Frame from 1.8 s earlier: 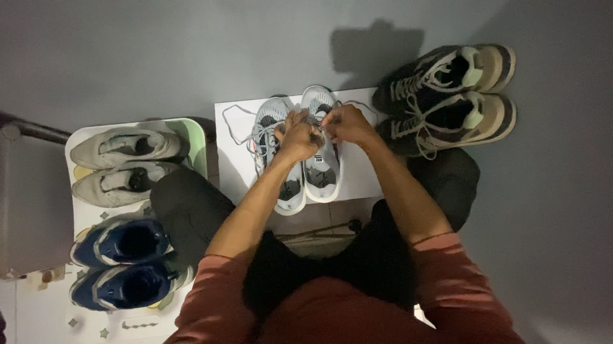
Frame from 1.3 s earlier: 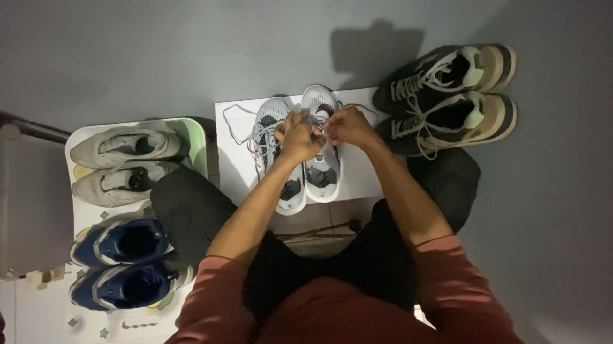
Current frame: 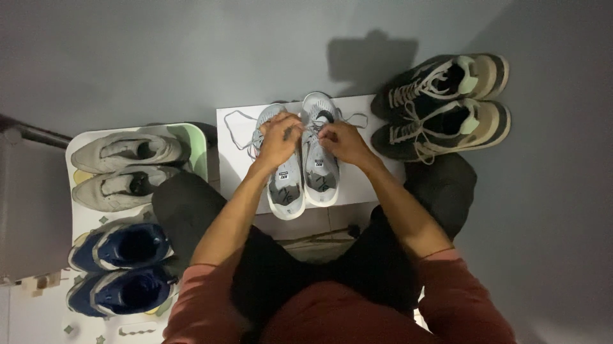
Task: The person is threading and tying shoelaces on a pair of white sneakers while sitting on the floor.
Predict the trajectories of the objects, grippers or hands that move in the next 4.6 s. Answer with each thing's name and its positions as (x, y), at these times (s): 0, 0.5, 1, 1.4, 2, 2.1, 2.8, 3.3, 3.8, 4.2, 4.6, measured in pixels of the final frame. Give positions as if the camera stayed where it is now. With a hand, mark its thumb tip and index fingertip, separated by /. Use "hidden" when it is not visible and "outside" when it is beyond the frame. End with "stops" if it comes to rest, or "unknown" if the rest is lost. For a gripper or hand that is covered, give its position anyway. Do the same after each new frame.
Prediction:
left hand: (298, 126)/(303, 130) (288, 127)/(291, 132) (291, 120)/(293, 128) (292, 121)/(292, 126) (302, 134)/(301, 137) (302, 136)/(301, 138) (298, 142)/(297, 143) (287, 143)/(286, 144) (277, 143)/(276, 143) (271, 140)/(272, 143) (263, 144)/(266, 140)
right hand: (323, 144)/(320, 138) (346, 133)/(343, 122) (342, 133)/(342, 134) (344, 139)/(338, 128) (339, 131)/(339, 130) (337, 132)/(339, 131) (339, 130)/(340, 131) (344, 131)/(345, 132) (352, 129)/(351, 127) (355, 130)/(352, 125) (356, 129)/(355, 125)

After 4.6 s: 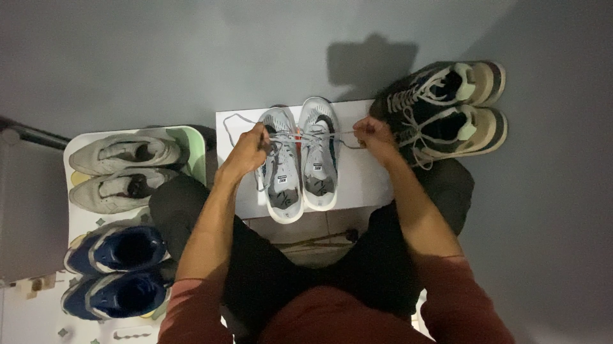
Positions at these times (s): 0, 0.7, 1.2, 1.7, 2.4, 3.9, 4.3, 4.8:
left hand: (262, 147)/(266, 143) (268, 146)/(266, 151) (268, 141)/(265, 148) (281, 145)/(278, 149) (272, 137)/(265, 142) (283, 148)/(280, 152) (285, 149)/(274, 150) (281, 145)/(270, 154)
right hand: (356, 133)/(355, 129) (357, 136)/(355, 136) (357, 133)/(356, 133) (357, 134)/(354, 129) (353, 134)/(354, 136) (353, 134)/(362, 136) (354, 134)/(362, 136) (356, 131)/(369, 132)

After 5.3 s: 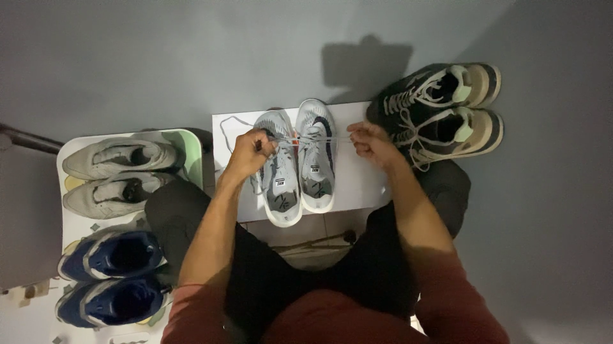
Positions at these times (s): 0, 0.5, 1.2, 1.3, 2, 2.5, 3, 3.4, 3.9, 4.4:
left hand: (275, 145)/(264, 154) (279, 147)/(277, 146) (281, 148)/(275, 153) (280, 148)/(275, 152) (280, 147)/(274, 156) (273, 146)/(268, 153) (279, 150)/(269, 159) (289, 150)/(279, 150) (302, 152)/(298, 154) (298, 150)/(296, 157)
right hand: (349, 135)/(350, 130) (344, 141)/(346, 142) (345, 138)/(348, 140) (345, 139)/(348, 140) (345, 138)/(347, 139) (345, 138)/(350, 139) (344, 137)/(354, 138) (342, 139)/(345, 133) (337, 142)/(336, 142) (338, 141)/(338, 142)

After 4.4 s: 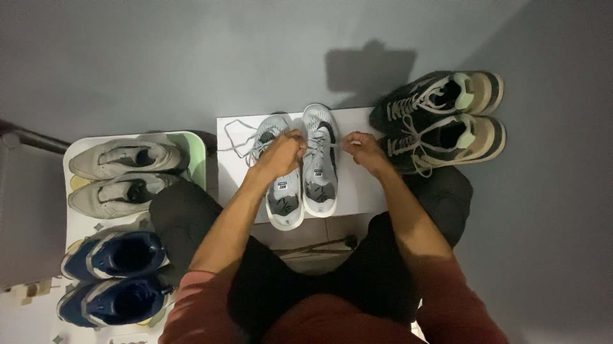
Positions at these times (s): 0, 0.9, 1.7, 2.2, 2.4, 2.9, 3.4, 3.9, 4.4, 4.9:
right hand: (342, 144)/(342, 145) (343, 143)/(344, 145) (343, 143)/(344, 147) (341, 143)/(341, 146) (339, 143)/(341, 146) (338, 147)/(336, 146) (338, 148)/(336, 143) (330, 144)/(328, 133) (327, 144)/(327, 140) (330, 148)/(330, 144)

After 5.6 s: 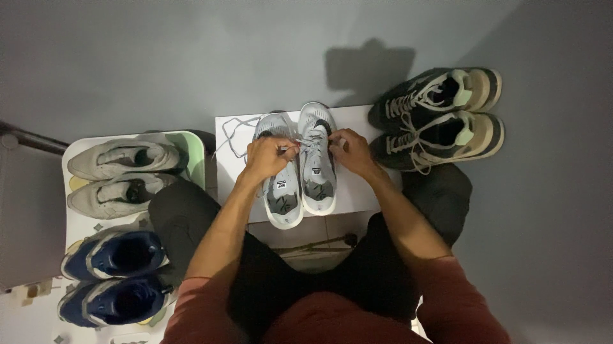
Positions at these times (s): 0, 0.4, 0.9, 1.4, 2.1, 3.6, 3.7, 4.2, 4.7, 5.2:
light gray shoelace: (311, 143) (309, 142) (298, 137) (304, 142) (310, 136) (313, 139) (314, 139) (313, 132) (312, 138) (312, 140)
left hand: (295, 150)/(295, 152) (289, 151)/(289, 151) (281, 151)/(278, 156) (279, 151)/(277, 152) (292, 136)/(296, 128) (288, 130)/(289, 130) (288, 128)/(288, 131) (303, 126)/(313, 119) (301, 145)/(301, 148) (302, 147)/(303, 151)
right hand: (332, 146)/(330, 138) (332, 148)/(330, 136) (305, 141)/(305, 134) (316, 125)/(310, 120) (331, 116)/(327, 110) (347, 112)/(348, 108) (352, 113)/(351, 110) (316, 135)/(310, 107) (321, 130)/(315, 131) (314, 133)/(318, 133)

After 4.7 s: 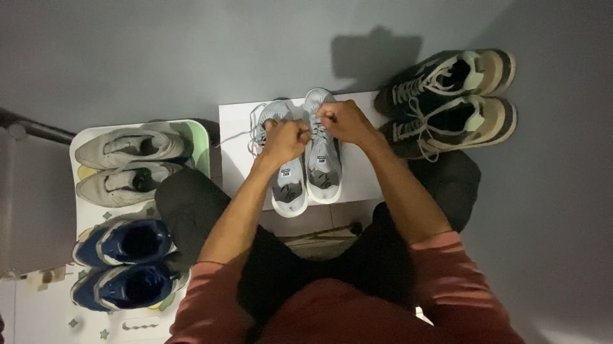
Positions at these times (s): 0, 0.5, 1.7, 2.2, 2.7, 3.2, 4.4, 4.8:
left hand: (305, 136)/(306, 139) (306, 137)/(308, 141) (309, 142)/(308, 144) (310, 134)/(310, 142) (313, 132)/(306, 137) (309, 137)/(306, 139) (301, 125)/(300, 132) (295, 124)/(294, 132)
right hand: (326, 120)/(320, 121) (318, 122)/(323, 123) (317, 130)/(321, 134) (312, 124)/(315, 124) (308, 125)/(312, 123) (319, 131)/(313, 128) (325, 105)/(320, 97) (338, 119)/(345, 119)

